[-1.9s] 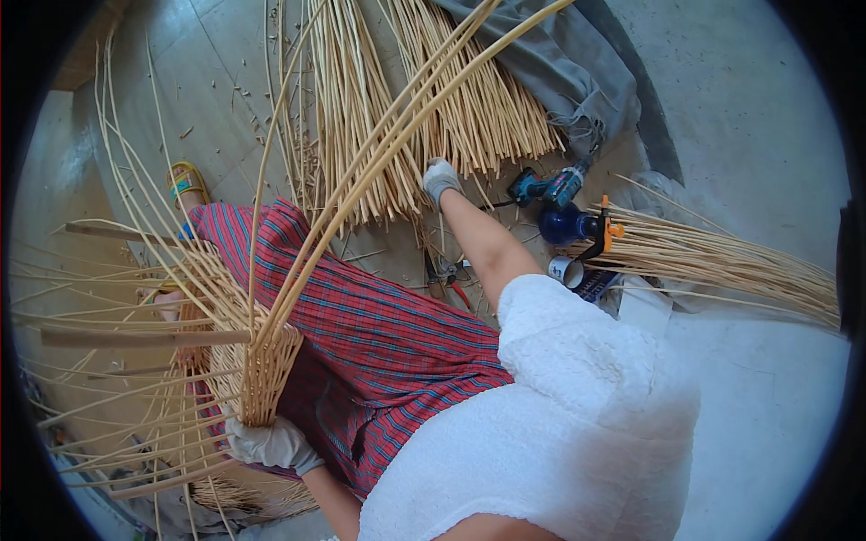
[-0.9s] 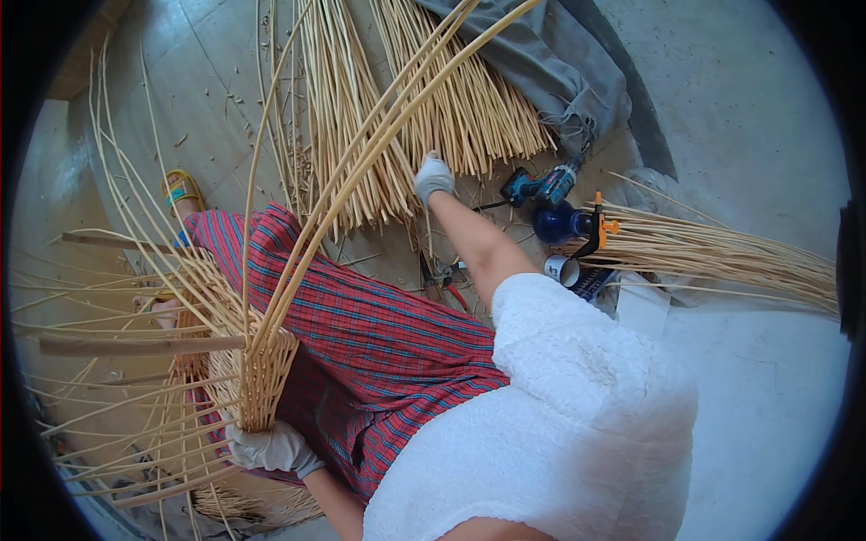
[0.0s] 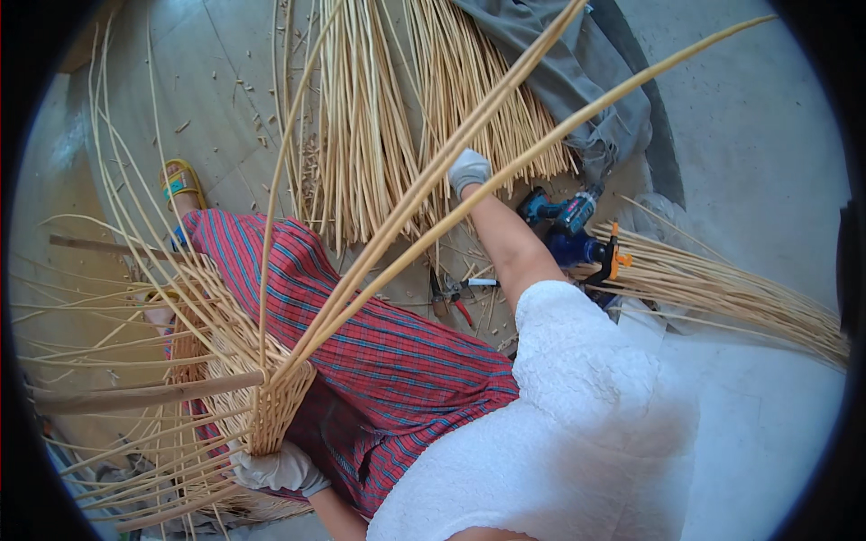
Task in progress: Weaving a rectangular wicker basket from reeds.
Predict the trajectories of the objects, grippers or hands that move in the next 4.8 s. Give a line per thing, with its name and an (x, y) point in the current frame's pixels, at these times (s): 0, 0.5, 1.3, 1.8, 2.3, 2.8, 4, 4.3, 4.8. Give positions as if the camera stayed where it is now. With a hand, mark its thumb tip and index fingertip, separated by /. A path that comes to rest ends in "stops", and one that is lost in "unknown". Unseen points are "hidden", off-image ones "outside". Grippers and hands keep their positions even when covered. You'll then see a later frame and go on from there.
unfinished rectangular wicker basket: (249, 376) (245, 364) (240, 394) (240, 394) (240, 394) (240, 394) (246, 341) (231, 361) (233, 364)
single long reed: hidden (456, 127) (371, 311) (403, 507) (409, 540) (411, 528) (138, 473) (221, 323) (256, 355)
left hand: (251, 433)/(233, 447) (255, 430)/(233, 440) (354, 456)/(334, 438) (254, 491)/(236, 483) (250, 506)/(231, 470) (224, 471)/(226, 452) (247, 409)/(239, 416) (246, 419)/(243, 426) (228, 437)/(222, 427)
right hand: (454, 157)/(460, 160) (458, 156)/(464, 151) (352, 436)/(349, 430) outside/(341, 540) outside/(333, 534) (341, 536)/(345, 537) (175, 453)/(129, 465) (253, 382)/(245, 374) (251, 327)/(252, 308)

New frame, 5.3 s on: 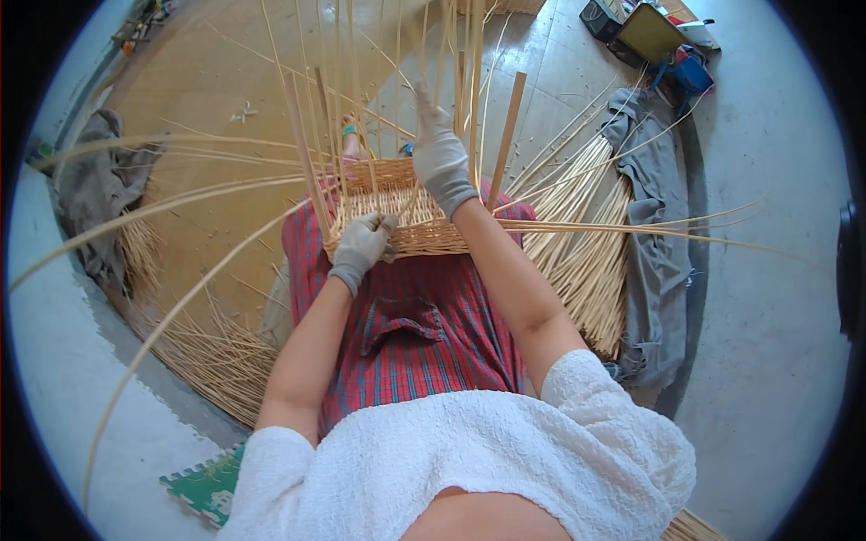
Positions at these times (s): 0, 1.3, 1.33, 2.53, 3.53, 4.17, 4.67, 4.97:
unfinished rectangular wicker basket: (403, 210) (407, 209) (414, 208) (395, 207) (377, 174) (352, 136) (321, 148) (379, 86)
single long reed: (403, 78) (555, 191) (565, 211) (498, 176) hidden hidden hidden hidden
blue and white tape measure: (406, 150) (406, 150) (406, 150) (406, 150) hidden hidden (437, 169) (588, 109)
left hand: (395, 215)/(397, 225) (395, 204)/(373, 184) (390, 208)/(363, 177) (432, 205)/(422, 219) (435, 188)/(435, 128) (361, 162)/(338, 98) (373, 163)/(349, 95) (427, 133)/outside
right hand: (426, 142)/(421, 89) (480, 221)/(480, 223) (469, 232)/(473, 233) (485, 173)/(488, 154) (472, 251)/(463, 246) (407, 164)/(408, 160) (446, 159)/(439, 160) (593, 103)/(584, 90)

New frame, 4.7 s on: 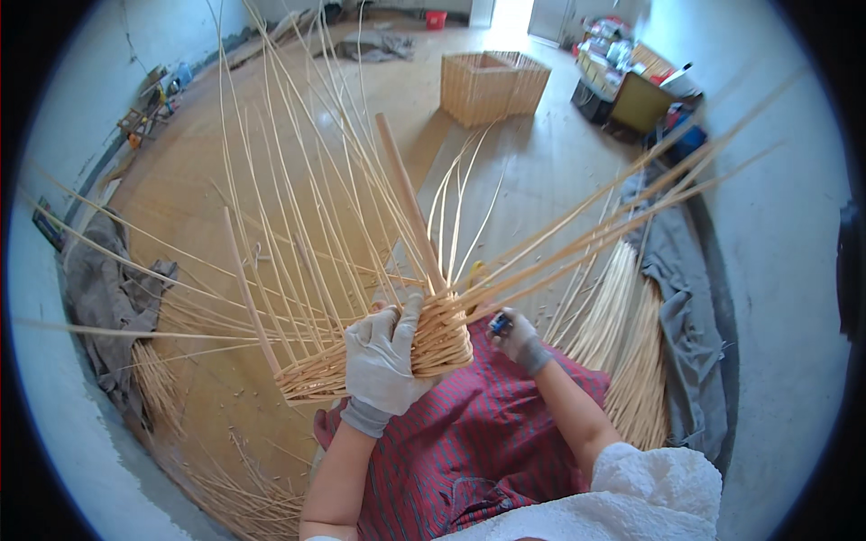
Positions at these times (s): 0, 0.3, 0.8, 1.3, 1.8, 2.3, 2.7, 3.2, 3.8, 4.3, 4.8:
unfinished rectangular wicker basket: (386, 338) (533, 434) hidden (550, 328) (530, 334) (524, 339) (510, 330) (509, 394) (518, 407) (517, 389) (511, 398)
blue and white tape measure: (499, 325) (675, 286) hidden (645, 278) (613, 312) (612, 311) (615, 306) (590, 375) (579, 463) (566, 518) (566, 518)
left hand: (453, 367)/(423, 295) (572, 450)/(598, 354) unknown
right hand: (506, 310)/(498, 310) (678, 272)/(668, 256) unknown

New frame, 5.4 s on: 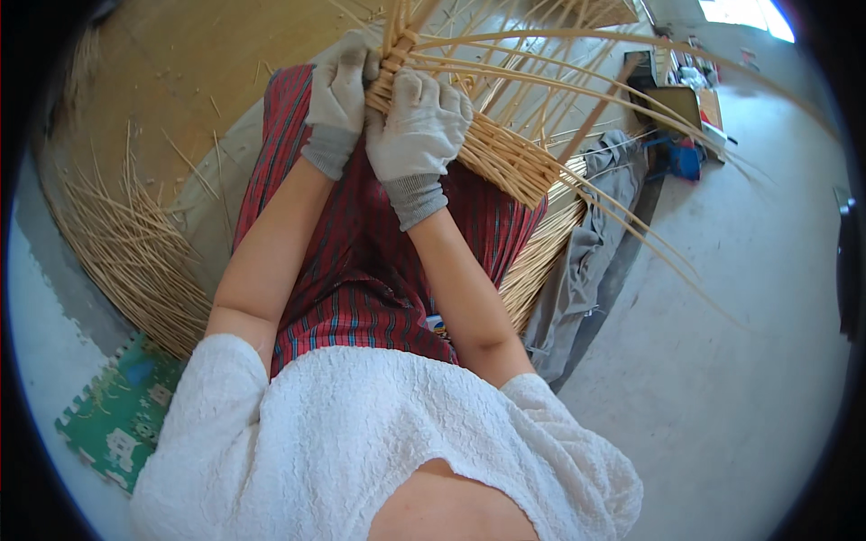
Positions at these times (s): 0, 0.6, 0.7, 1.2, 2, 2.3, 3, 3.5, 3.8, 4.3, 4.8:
unfinished rectangular wicker basket: (471, 138) (453, 151) (452, 152) (448, 151) (433, 144) (413, 139) (412, 135) (421, 140) (426, 140) (441, 145) (419, 147)
left hand: (362, 46)/(371, 68) (334, 153)/(395, 117) (334, 154)/(396, 121) (331, 135)/(386, 112) (329, 138)/(349, 89) (326, 137)/(330, 86) (311, 147)/(309, 97) (330, 162)/(324, 128) (343, 172)/(340, 134) (444, 90)/(421, 60) (416, 148)/(390, 88)
right hand: (372, 112)/(403, 75) (392, 163)/(415, 122) (392, 167)/(413, 126) (392, 173)/(434, 124) (459, 190)/(509, 137) (444, 187)/(492, 149) (492, 128)/(504, 118) (463, 102)/(456, 103) (478, 177)/(464, 170) (490, 112)/(474, 101) (402, 35)/(417, 32)

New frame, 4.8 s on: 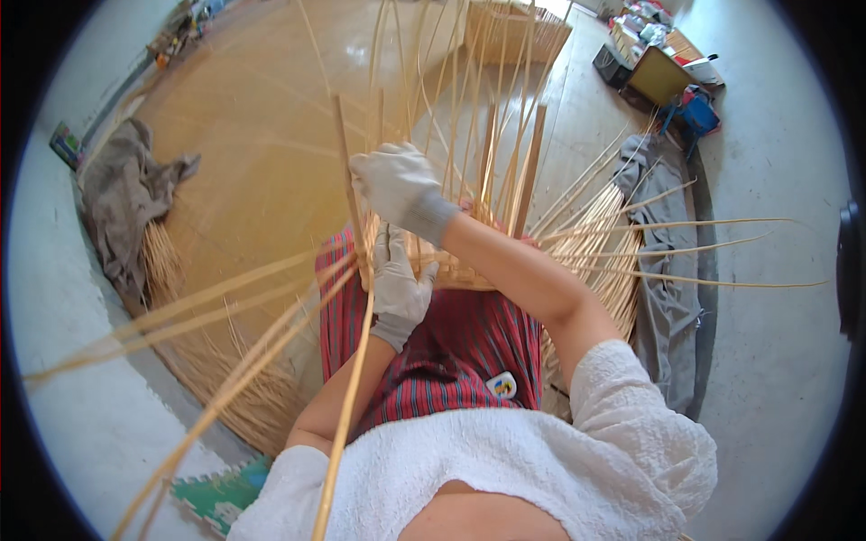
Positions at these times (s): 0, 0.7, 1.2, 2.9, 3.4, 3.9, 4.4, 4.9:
unfinished rectangular wicker basket: (433, 254) (439, 248) (443, 246) (433, 238) (413, 256) (427, 261) (427, 261) (443, 254)
left hand: (431, 256)/(390, 221) (410, 260)/(410, 263) (413, 249)/(411, 258) (461, 253)/(447, 240) (362, 310)/(349, 292) (358, 314)/(337, 275) (334, 318)/(346, 302) (399, 271)/(361, 254)
right hand: (374, 184)/(385, 174) (487, 240)/(484, 233) (449, 159)/(475, 121) (467, 307)/(472, 272) (470, 295)/(469, 257) (340, 446)/(338, 424) (493, 248)/(479, 250) (476, 292)/(475, 285)

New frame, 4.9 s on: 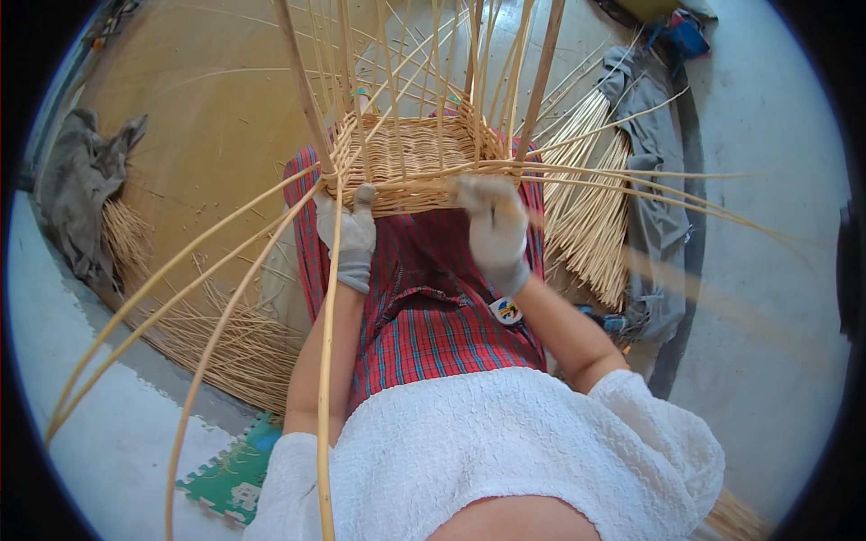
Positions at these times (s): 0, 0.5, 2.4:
left hand: (373, 184)/(326, 173) (366, 162)/(338, 170) (401, 144)/(379, 141)
right hand: (465, 196)/(465, 189) (332, 56)/(343, 18) (538, 168)/(532, 155)

